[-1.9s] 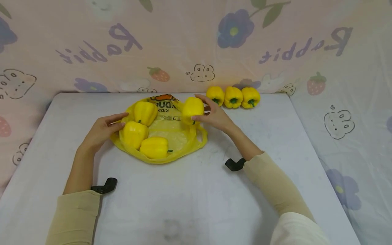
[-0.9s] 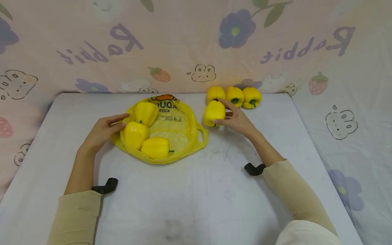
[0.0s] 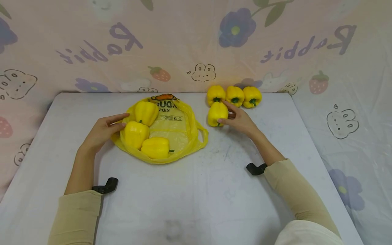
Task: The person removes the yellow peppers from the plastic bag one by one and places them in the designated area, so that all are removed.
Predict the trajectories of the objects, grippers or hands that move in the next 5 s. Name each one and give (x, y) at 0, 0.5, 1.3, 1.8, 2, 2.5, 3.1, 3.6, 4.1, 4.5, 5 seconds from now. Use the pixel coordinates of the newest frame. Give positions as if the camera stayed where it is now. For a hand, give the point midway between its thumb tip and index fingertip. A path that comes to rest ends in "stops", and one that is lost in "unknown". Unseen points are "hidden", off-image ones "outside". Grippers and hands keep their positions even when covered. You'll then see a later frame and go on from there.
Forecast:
yellow bell pepper: (156, 148) (156, 148) (156, 148) (156, 148) (156, 148) (156, 148) (156, 148) (156, 148) (156, 147) (163, 140) (176, 127)
right hand: (222, 110) (225, 110) (219, 106) (201, 116) (194, 121) (176, 131) (161, 141) (155, 149) (155, 149) (160, 141) (175, 127)

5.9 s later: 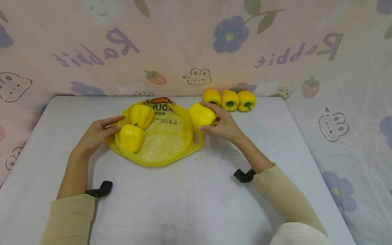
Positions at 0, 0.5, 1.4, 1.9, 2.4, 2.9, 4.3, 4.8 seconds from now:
yellow bell pepper: (202, 116) (218, 109) (236, 109) (235, 115) (233, 118) stops
right hand: (202, 115) (218, 108) (237, 106) (237, 110) (234, 114) (235, 113) (204, 102) (185, 105)

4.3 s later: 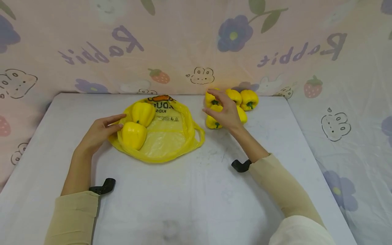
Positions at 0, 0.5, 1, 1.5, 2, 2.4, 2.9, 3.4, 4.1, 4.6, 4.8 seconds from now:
yellow bell pepper: (143, 114) (143, 114) (143, 114) (143, 114) (143, 114) (143, 113) (143, 113) (143, 113) (151, 109) (161, 105) (167, 105)
right hand: (207, 100) (188, 103) (173, 105) (162, 107) (152, 108) (146, 109) (142, 109) (142, 110) (150, 104) (162, 101) (169, 99)

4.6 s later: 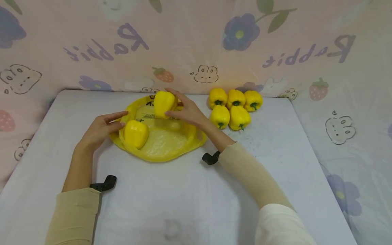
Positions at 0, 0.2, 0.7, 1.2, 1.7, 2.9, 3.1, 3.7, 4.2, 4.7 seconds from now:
yellow bell pepper: (165, 104) (171, 104) (184, 107) (202, 103) (225, 101) (253, 107) (259, 108) (265, 113) (260, 118) (259, 118)
right hand: (166, 100) (172, 98) (184, 103) (204, 100) (227, 99) (259, 102) (265, 103) (272, 108) (268, 113) (266, 113)

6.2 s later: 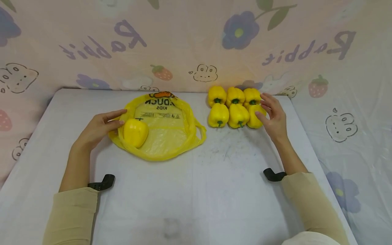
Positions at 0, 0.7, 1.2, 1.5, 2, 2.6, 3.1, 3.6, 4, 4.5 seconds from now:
right hand: (261, 103) (234, 107) (217, 108) (205, 111) (183, 114) (161, 120) (145, 127) (134, 131) (132, 129) (135, 125)

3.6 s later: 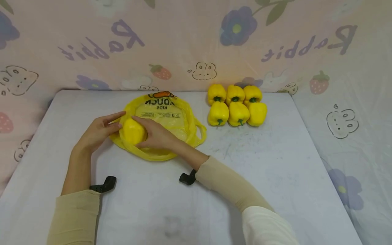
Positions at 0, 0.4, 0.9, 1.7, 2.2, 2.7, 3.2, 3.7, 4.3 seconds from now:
yellow bell pepper: (134, 131) (134, 129) (138, 127) (158, 119) (173, 119) (189, 122) (202, 124) (212, 132) (221, 136)
right hand: (134, 131) (132, 129) (135, 125) (157, 117) (172, 118) (189, 120) (203, 122) (213, 131) (222, 134)

